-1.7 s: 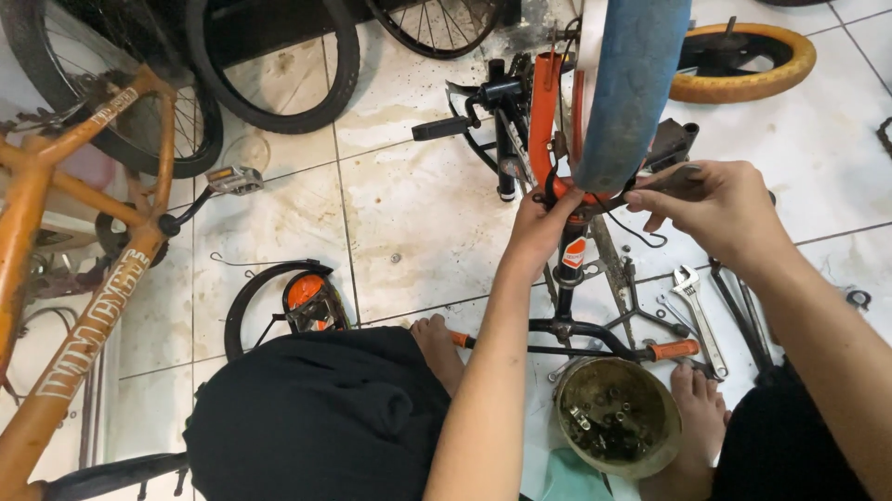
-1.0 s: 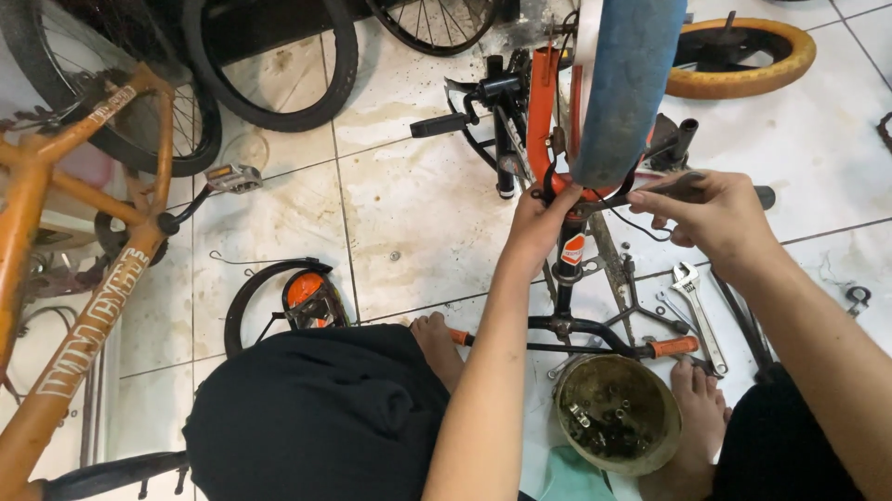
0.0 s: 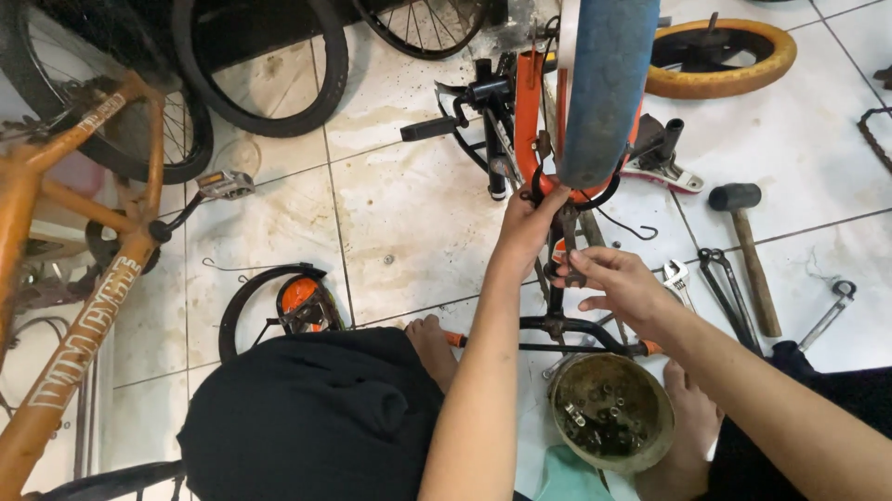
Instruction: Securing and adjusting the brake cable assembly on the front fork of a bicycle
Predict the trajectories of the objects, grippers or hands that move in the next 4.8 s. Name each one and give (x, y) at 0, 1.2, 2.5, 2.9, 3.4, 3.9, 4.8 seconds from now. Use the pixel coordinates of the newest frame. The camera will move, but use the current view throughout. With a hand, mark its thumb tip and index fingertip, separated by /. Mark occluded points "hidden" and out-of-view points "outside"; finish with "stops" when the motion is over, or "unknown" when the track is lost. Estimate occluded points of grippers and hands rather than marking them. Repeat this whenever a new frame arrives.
dark open-end wrench: (570, 248) (628, 214) (622, 208) (617, 213) (617, 223) (606, 236) (608, 235)
right hand: (568, 249)/(564, 264) (647, 219)/(649, 211) (639, 212)/(644, 197) (638, 219)/(641, 207) (630, 232)/(636, 228) (608, 225)/(615, 244) (616, 242)/(617, 241)

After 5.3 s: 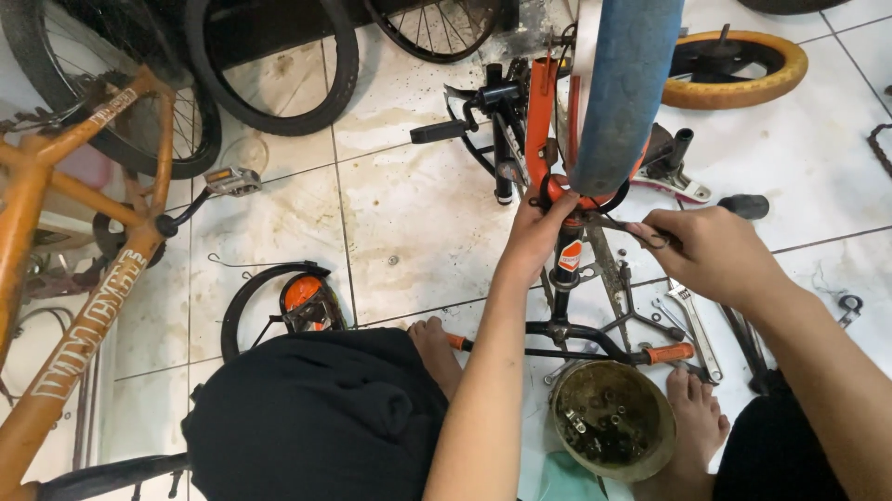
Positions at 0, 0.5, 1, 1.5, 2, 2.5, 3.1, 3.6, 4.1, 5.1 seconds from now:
dark open-end wrench: (624, 228) (618, 234) (613, 233) (623, 224) (619, 230) (585, 250) (576, 243) (582, 250) (629, 234) (622, 234)
right hand: (641, 233)/(656, 245) (626, 238)/(635, 249) (622, 238)/(631, 246) (625, 227)/(635, 228) (619, 233)/(625, 229) (582, 244)/(574, 272) (576, 240)/(565, 267) (583, 249)/(586, 283) (636, 240)/(648, 239) (619, 236)/(635, 244)

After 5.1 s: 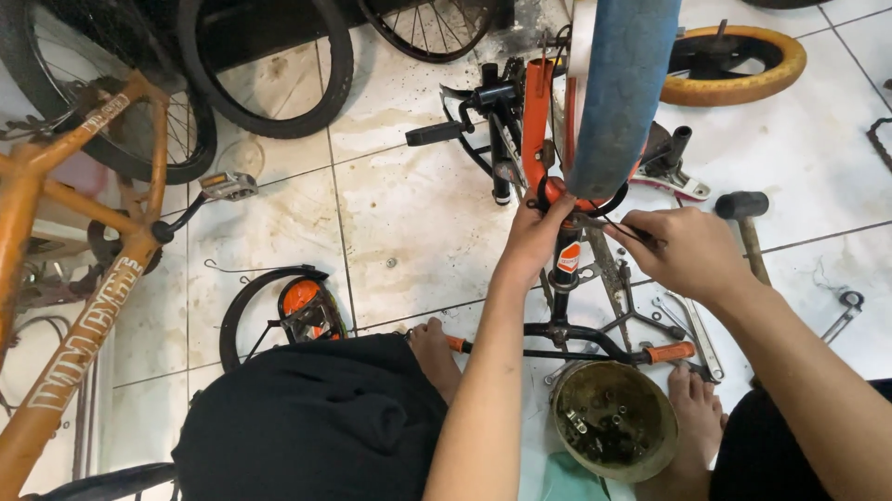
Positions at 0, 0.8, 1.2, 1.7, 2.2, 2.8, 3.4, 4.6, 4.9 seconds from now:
dark open-end wrench: (619, 230) (595, 241) (608, 249) (624, 239) (631, 234) (626, 239) (635, 260) (700, 275) (730, 250)
left hand: (569, 199)/(570, 195) (570, 194)/(566, 191) (577, 191)/(568, 185) (565, 176)/(560, 178) (574, 212)/(565, 183) (574, 215)/(563, 190) (577, 220)/(565, 197) (569, 211)/(541, 164) (560, 218)/(540, 163)
right hand: (616, 232)/(632, 239) (593, 234)/(605, 265) (594, 252)/(635, 276) (602, 240)/(643, 269) (607, 231)/(642, 259) (616, 247)/(643, 259) (592, 251)/(626, 232) (682, 211)/(644, 221) (710, 184)/(685, 194)

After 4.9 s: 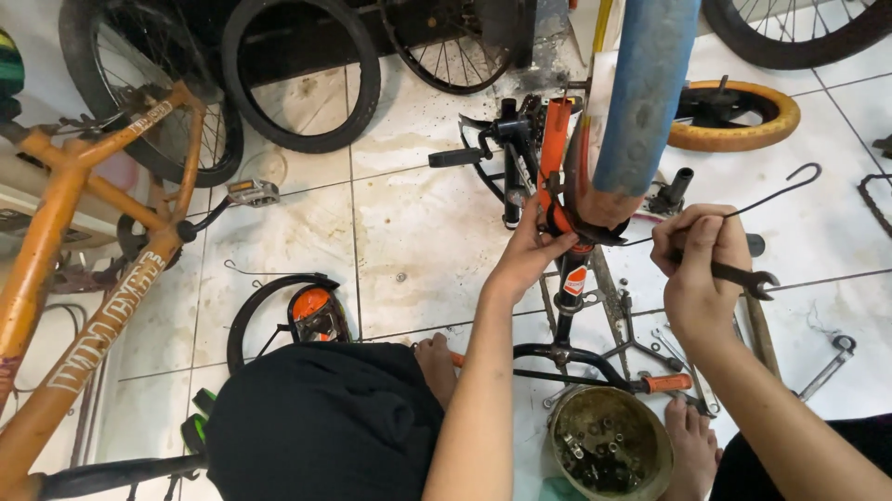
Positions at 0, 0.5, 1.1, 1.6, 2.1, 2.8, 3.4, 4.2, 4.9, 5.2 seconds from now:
dark open-end wrench: (728, 274) (716, 243) (692, 233) (641, 254) (640, 227) (650, 231) (643, 229) (656, 256) (661, 244) (658, 242)
left hand: (570, 240)/(553, 188) (546, 229)/(553, 187) (557, 213)/(555, 188) (565, 216)/(557, 194) (566, 210)/(557, 195) (545, 200)/(563, 213) (556, 195)/(569, 206) (546, 202)/(572, 200) (547, 202)/(562, 200) (546, 200)/(564, 204)
right hand: (711, 214)/(688, 222) (696, 190)/(665, 206) (676, 199)/(645, 180) (622, 232)/(604, 224) (623, 221)/(615, 242) (618, 206)/(615, 246) (634, 205)/(616, 229) (676, 188)/(642, 229) (684, 183)/(657, 236) (677, 187)/(650, 240)

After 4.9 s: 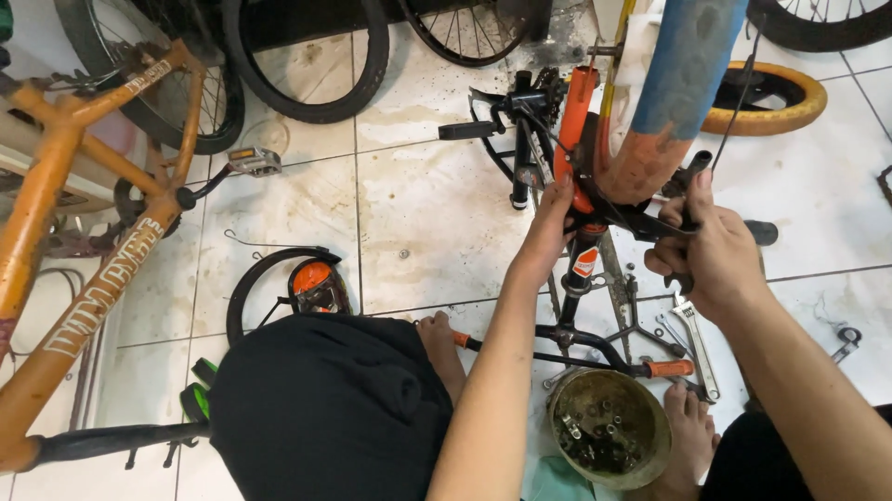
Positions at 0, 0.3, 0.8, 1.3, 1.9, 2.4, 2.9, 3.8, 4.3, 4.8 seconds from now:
black fender with wire stays: (623, 216) (622, 217) (623, 220) (614, 223) (614, 228) (609, 228) (609, 230) (625, 223) (613, 230) (617, 226)
small orange bicycle with blue tire: (655, 136) (652, 138) (640, 141) (639, 143) (640, 145) (634, 145) stops
left hand: (564, 183)/(578, 182) (563, 181)/(580, 187) (571, 193)/(587, 202) (576, 193)/(586, 200) (584, 186)/(581, 191) (580, 187)/(568, 187) (577, 194)/(570, 192) (607, 243)/(589, 212) (606, 231)/(593, 216) (603, 226)/(597, 219)
right hand: (716, 165)/(682, 221) (709, 169)/(675, 225) (708, 178)/(678, 231) (676, 193)/(656, 245) (673, 201)/(650, 250) (676, 207)/(652, 256) (675, 206)/(654, 257) (695, 181)/(675, 232) (675, 199)/(654, 251) (677, 195)/(660, 247)

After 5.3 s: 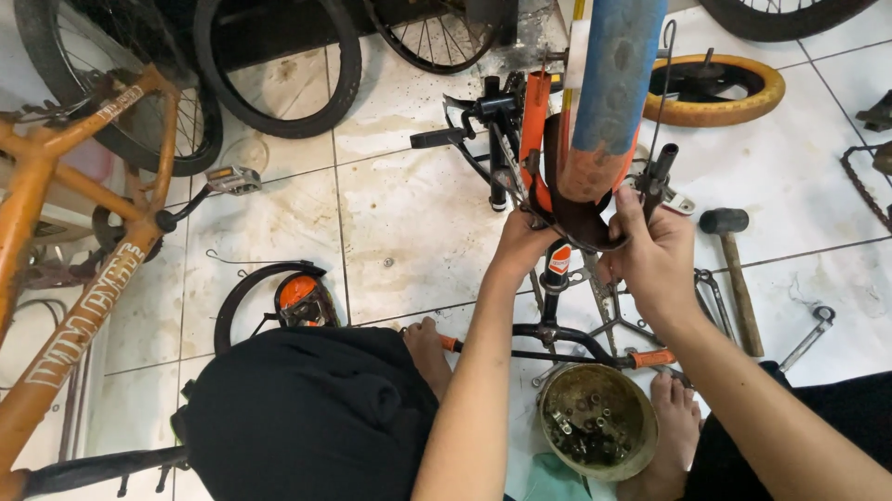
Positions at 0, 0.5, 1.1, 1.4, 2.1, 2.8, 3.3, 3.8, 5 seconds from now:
dark open-end wrench: (640, 207) (643, 205) (646, 199) (648, 200) (656, 207) (662, 225) (652, 206) (654, 202) (658, 190)
black fender with wire stays: (578, 221) (577, 220) (577, 217) (582, 215) (592, 219) (585, 227) (580, 220) (586, 217) (596, 211)
right hand: (632, 188)/(620, 240) (628, 189)/(615, 238) (626, 188)/(615, 239) (637, 180)/(625, 232) (641, 171)/(635, 223) (645, 198)/(631, 253) (631, 187)/(616, 239) (635, 175)/(624, 232) (642, 158)/(633, 215)

